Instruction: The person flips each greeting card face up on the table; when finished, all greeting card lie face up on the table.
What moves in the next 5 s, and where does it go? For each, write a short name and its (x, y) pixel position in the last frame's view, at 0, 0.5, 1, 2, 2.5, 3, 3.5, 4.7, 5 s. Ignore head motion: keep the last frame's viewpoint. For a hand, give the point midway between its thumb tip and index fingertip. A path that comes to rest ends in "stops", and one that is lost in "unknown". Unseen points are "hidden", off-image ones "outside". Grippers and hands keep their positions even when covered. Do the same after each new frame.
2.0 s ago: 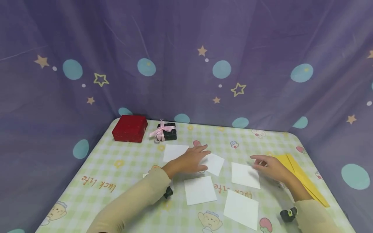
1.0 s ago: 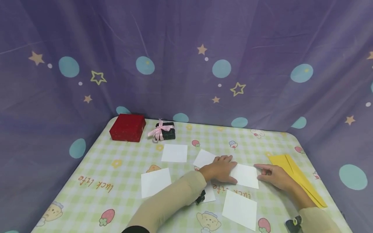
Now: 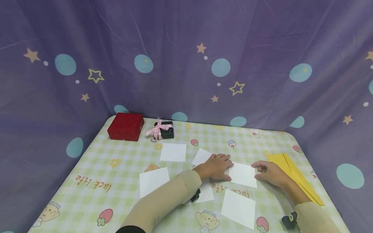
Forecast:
white greeting card with four large red characters: (243, 175) (243, 176) (244, 176) (247, 162) (248, 154) (245, 159) (243, 163) stops
right hand: (248, 171) (249, 172) (249, 172) (254, 164) (252, 162) (251, 160) (249, 163) stops

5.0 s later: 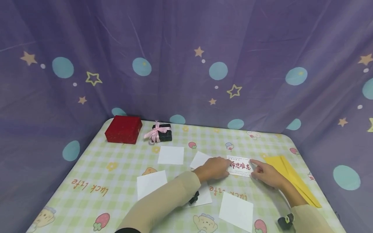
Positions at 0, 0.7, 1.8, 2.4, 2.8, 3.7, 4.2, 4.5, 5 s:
white greeting card with red blossoms: (237, 212) (237, 212) (237, 211) (237, 212) (237, 212) (239, 207) (240, 194) (245, 183) (246, 182)
left hand: (226, 169) (224, 192) (222, 204) (222, 203) (222, 203) (225, 198) (230, 186) (232, 185) (232, 181)
right hand: (247, 167) (245, 189) (247, 209) (246, 208) (246, 209) (248, 204) (253, 194) (254, 192) (254, 183)

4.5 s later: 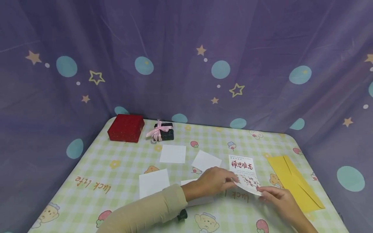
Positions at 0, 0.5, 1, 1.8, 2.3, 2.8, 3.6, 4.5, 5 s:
white greeting card with red blossoms: (247, 183) (248, 182) (247, 185) (247, 189) stops
left hand: (233, 185) (233, 181) (232, 185) (234, 191) (234, 193) (234, 192) (215, 170) (192, 163) (192, 162)
right hand: (256, 191) (256, 183) (253, 185) (254, 189) (253, 190) (253, 190) (244, 172) (216, 162) (214, 163)

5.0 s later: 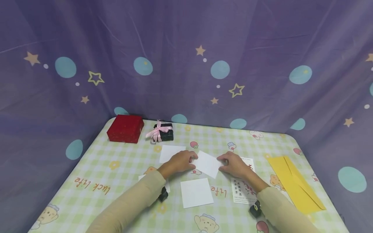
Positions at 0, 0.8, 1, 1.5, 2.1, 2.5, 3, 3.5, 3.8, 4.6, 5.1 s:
white greeting card with sunflowers: (207, 164) (207, 164) (207, 164) (207, 165) (208, 163) (209, 162) (212, 151) (211, 156) (213, 154) (213, 158) (214, 162)
left hand: (192, 163) (192, 161) (192, 162) (192, 160) (192, 160) (192, 159) (196, 150) (198, 151) (197, 151) (198, 151) (199, 156)
right hand: (214, 164) (214, 164) (213, 163) (214, 163) (213, 161) (214, 156) (219, 148) (215, 151) (217, 151) (218, 156) (218, 161)

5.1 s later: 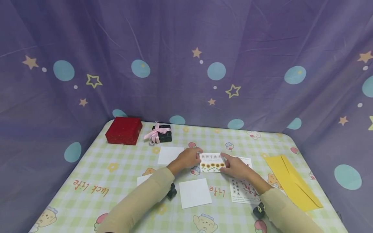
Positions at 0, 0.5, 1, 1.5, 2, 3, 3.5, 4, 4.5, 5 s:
white greeting card with a long line of red characters: (195, 193) (195, 193) (195, 193) (195, 193) (195, 193) (196, 193) (196, 193) (196, 193) (196, 181) (195, 162)
left hand: (197, 156) (197, 156) (197, 157) (194, 158) (190, 177) (183, 197) (184, 191) (183, 190) (182, 174) (184, 165)
right hand: (216, 161) (215, 162) (215, 162) (212, 163) (201, 178) (200, 186) (200, 185) (200, 184) (203, 176) (203, 166)

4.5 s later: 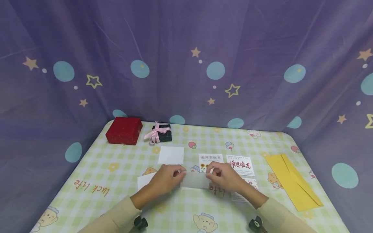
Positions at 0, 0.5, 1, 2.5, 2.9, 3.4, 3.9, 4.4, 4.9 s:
white greeting card with a long line of red characters: (196, 181) (195, 161) (198, 165) (213, 185) stops
left hand: (182, 174) (184, 165) (183, 162) (197, 179) (199, 181) (198, 181) (197, 181) (198, 181) (194, 176)
right hand: (202, 176) (202, 165) (205, 162) (219, 178) stops

